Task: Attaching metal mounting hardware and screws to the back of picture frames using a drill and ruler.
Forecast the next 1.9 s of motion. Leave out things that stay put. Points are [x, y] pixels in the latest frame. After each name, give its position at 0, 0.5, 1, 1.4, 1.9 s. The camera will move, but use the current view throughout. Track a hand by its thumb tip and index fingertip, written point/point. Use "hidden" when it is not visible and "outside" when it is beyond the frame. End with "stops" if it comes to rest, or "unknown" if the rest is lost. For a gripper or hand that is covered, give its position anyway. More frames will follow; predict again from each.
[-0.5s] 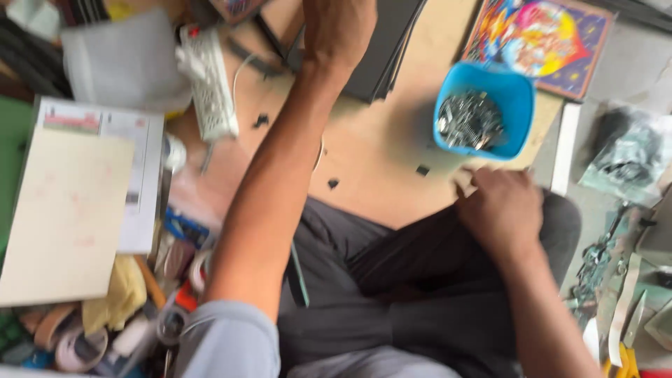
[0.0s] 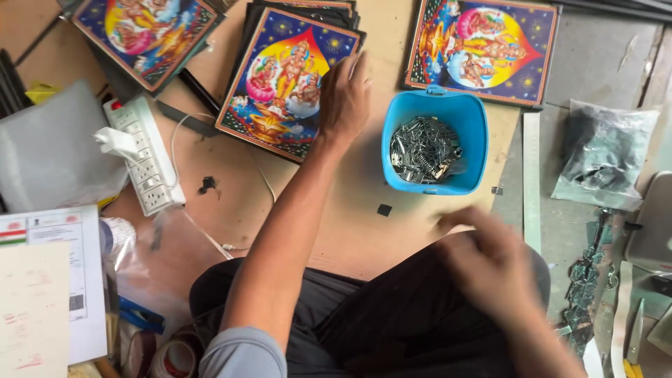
framed deity picture with blue background: [481, 48] [492, 34] [514, 45] [488, 134] [372, 263]
left hand: [368, 80]/[361, 48] [406, 73]/[402, 53] [413, 55]/[407, 41] [315, 53]/[302, 10] [317, 203]/[319, 181]
right hand: [445, 239]/[442, 226] [536, 98]/[566, 76] [576, 110]/[577, 102] [474, 265]/[479, 251] [464, 296]/[465, 282]

